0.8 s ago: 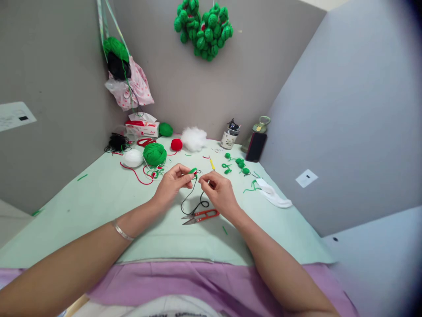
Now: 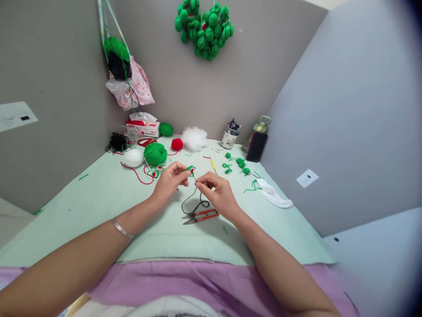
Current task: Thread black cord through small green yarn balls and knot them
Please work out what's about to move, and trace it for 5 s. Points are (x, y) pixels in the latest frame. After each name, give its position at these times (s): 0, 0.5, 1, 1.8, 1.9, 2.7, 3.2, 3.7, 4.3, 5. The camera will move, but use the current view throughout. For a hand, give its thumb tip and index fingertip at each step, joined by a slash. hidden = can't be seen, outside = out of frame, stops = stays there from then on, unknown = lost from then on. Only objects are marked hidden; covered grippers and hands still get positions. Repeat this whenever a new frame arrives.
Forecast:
small green and red crochet piece: (191, 170) (197, 177) (198, 176) (195, 175) (195, 175) (197, 177) (204, 185) (202, 180) stops
black cord with needle: (194, 202) (192, 202) (192, 202) (191, 203) (191, 203) (191, 202) (195, 200) (211, 189) (208, 193) (207, 190)
left hand: (192, 172)/(187, 172) (198, 177)/(199, 177) (198, 177)/(195, 175) (197, 174)/(191, 175) (198, 174)/(192, 175) (198, 180)/(196, 178) (203, 185)/(201, 184) (200, 180)/(199, 181) (199, 179)/(199, 180) (198, 177)/(196, 177)
right hand: (197, 184)/(196, 188) (206, 173)/(204, 177) (213, 174)/(208, 160) (209, 177)/(204, 180) (209, 177)/(204, 181) (209, 172)/(204, 176) (225, 161)/(226, 164) (244, 159)/(247, 158) (219, 169)/(219, 172) (218, 171)/(210, 171)

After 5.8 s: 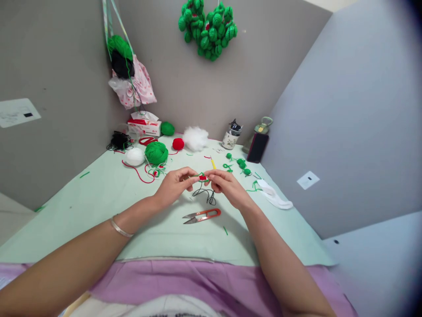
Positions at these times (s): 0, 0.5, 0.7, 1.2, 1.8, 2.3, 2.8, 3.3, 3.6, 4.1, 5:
small green and red crochet piece: (202, 178) (199, 174) (198, 173) (199, 175) (201, 177) (203, 177) (201, 177) (198, 181) (182, 167) (157, 146) (203, 178)
black cord with needle: (206, 193) (206, 188) (205, 190) (204, 191) (206, 191) (206, 191) (200, 193) (197, 196) (196, 199) (222, 156) (203, 191)
left hand: (201, 179)/(199, 180) (197, 172)/(194, 177) (197, 172)/(193, 177) (198, 175)/(194, 179) (199, 177)/(198, 178) (200, 178)/(199, 178) (201, 179)/(197, 181) (199, 186)/(196, 187) (197, 186)/(195, 187) (156, 150)/(154, 150) (202, 182)/(200, 181)
right hand: (211, 176)/(205, 178) (214, 174)/(211, 173) (210, 179)/(205, 181) (210, 178)/(205, 182) (210, 177)/(208, 180) (207, 178)/(208, 179) (204, 181)/(203, 181) (203, 184)/(200, 188) (199, 191)/(196, 192) (291, 155)/(294, 160) (206, 179)/(205, 179)

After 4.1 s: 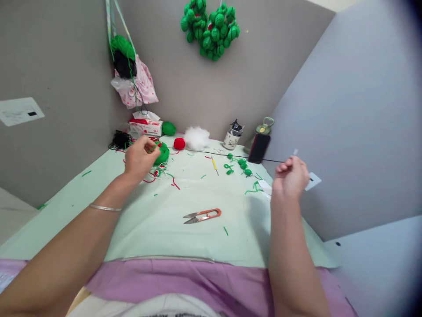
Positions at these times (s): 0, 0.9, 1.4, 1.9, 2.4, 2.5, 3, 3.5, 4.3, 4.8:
small green and red crochet piece: (159, 145) (204, 178) (203, 179) (201, 178) (196, 174) (196, 174) (195, 173) (196, 175) (200, 181) (202, 181)
black cord with needle: (223, 156) (204, 191) stops
left hand: (158, 149)/(156, 149) (203, 181)/(201, 181) (204, 183)/(201, 181) (204, 182)/(200, 178) (200, 175)/(195, 174) (200, 175)/(195, 174) (199, 174)/(194, 174) (200, 177)/(195, 175) (195, 182)/(201, 182) (195, 183)/(202, 183)
right hand: (293, 156)/(295, 161) (207, 179)/(206, 179) (204, 180)/(204, 181) (203, 181)/(206, 186) (211, 176)/(206, 176) (210, 177)/(204, 178) (209, 179)/(204, 181) (208, 180)/(204, 182) (200, 182)/(201, 184) (202, 182)/(202, 174)

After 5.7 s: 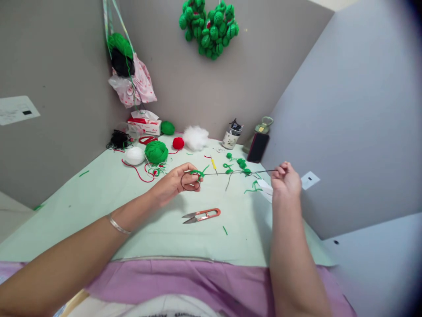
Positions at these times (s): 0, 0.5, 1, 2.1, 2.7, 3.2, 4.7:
black cord with needle: (223, 173) (197, 189) (222, 187) (208, 193) (207, 193) (208, 192) (202, 188)
left hand: (201, 176)/(197, 175) (201, 177)/(200, 177) (201, 176)/(199, 178) (200, 183)/(203, 178) (200, 182)/(200, 184) (199, 175)/(198, 171) (196, 175)/(191, 178)
right hand: (283, 161)/(288, 162) (205, 184)/(204, 186) (232, 175)/(228, 178) (205, 183)/(205, 185) (207, 182)/(208, 185) (210, 178)/(210, 182) (213, 176)/(208, 170)

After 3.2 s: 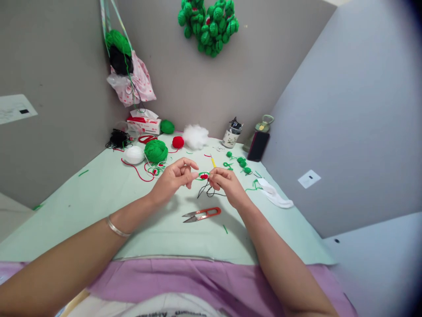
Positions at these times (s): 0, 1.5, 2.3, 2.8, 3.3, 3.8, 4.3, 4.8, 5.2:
small green and red crochet piece: (204, 176) (194, 172) (196, 174) (199, 175) (202, 177) (198, 175) (190, 168) (183, 162) (153, 141)
black cord with needle: (208, 191) (202, 188) (198, 189) (204, 187) (207, 188) (199, 194) (195, 198) (196, 170) (222, 152)
left hand: (199, 174)/(198, 170) (196, 174)/(191, 177) (197, 176)/(193, 178) (198, 175)/(198, 180) (202, 179)/(199, 183) (199, 177)/(195, 180) (198, 185)/(195, 188) (182, 163)/(178, 166) (154, 145)/(151, 147)
right hand: (210, 177)/(210, 181) (213, 174)/(208, 169) (210, 176)/(206, 180) (210, 177)/(207, 180) (209, 177)/(205, 178) (204, 182)/(200, 177) (203, 183)/(200, 187) (230, 169)/(227, 174) (306, 153)/(305, 156)

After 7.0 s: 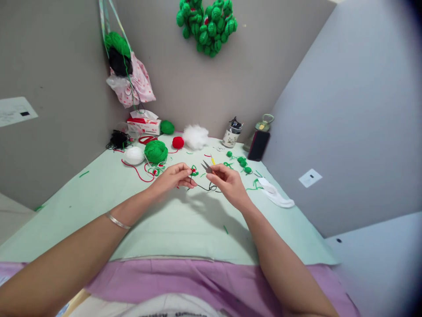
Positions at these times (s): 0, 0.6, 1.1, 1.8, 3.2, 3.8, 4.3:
orange-handled thread snips: (212, 172) (207, 178) (206, 178) (206, 177) (205, 180) (205, 181) (212, 173)
right hand: (208, 175)/(209, 174) (203, 180)/(205, 176) (202, 181)/(205, 178) (202, 180)/(205, 177) (201, 182)/(203, 182) (201, 184)/(204, 183) (205, 176)/(209, 173)

